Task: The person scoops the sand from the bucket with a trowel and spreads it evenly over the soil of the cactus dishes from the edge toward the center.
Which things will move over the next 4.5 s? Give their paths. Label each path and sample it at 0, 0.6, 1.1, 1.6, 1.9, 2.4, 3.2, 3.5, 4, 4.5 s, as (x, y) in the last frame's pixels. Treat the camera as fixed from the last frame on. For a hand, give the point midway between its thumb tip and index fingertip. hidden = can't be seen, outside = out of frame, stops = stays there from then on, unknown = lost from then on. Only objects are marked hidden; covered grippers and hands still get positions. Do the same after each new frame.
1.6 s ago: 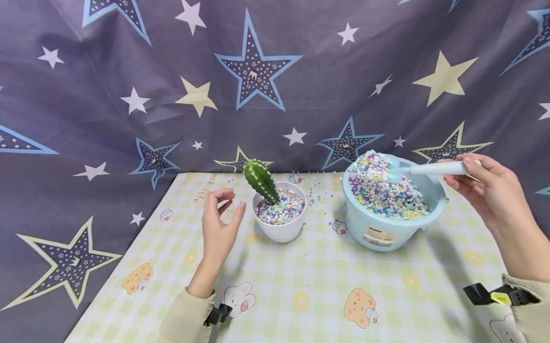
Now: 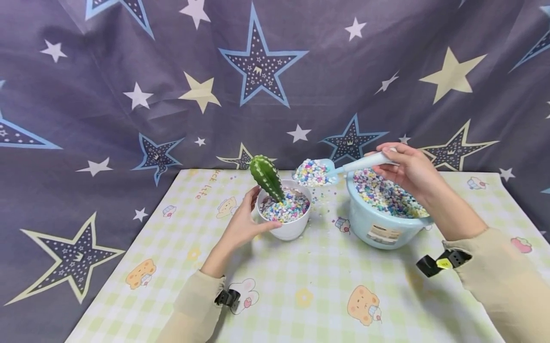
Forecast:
light blue plastic trowel: (342, 170) (332, 178) (326, 182) (323, 182) (323, 182) (320, 182) (316, 183) (313, 184) (308, 184) (307, 186)
right hand: (371, 150) (355, 154) (342, 157) (337, 156) (335, 155) (330, 154) (321, 153) (317, 152) (308, 151) (303, 152)

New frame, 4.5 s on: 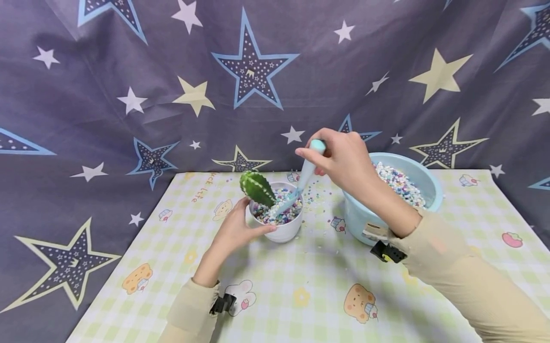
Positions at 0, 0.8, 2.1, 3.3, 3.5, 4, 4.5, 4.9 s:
light blue plastic trowel: (300, 186) (338, 162) (430, 186) (425, 189) (427, 189) (425, 183) (418, 176) (395, 176)
left hand: (256, 209) (237, 186) (344, 189) (342, 189) (338, 186) (281, 157) (213, 149) (233, 181)
right hand: (296, 152) (348, 133) (454, 161) (446, 172) (455, 175) (469, 173) (463, 167) (436, 167)

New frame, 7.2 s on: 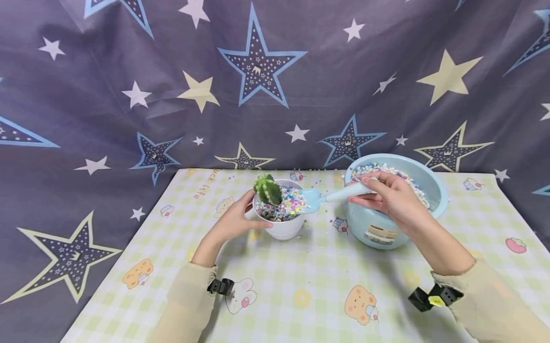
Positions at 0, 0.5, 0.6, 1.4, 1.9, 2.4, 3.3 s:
light blue plastic trowel: (328, 197) (329, 197) (330, 197) (325, 190) (324, 192) (317, 189) hidden
right hand: (351, 179) (350, 178) (349, 179) (343, 172) (341, 172) (329, 166) unknown

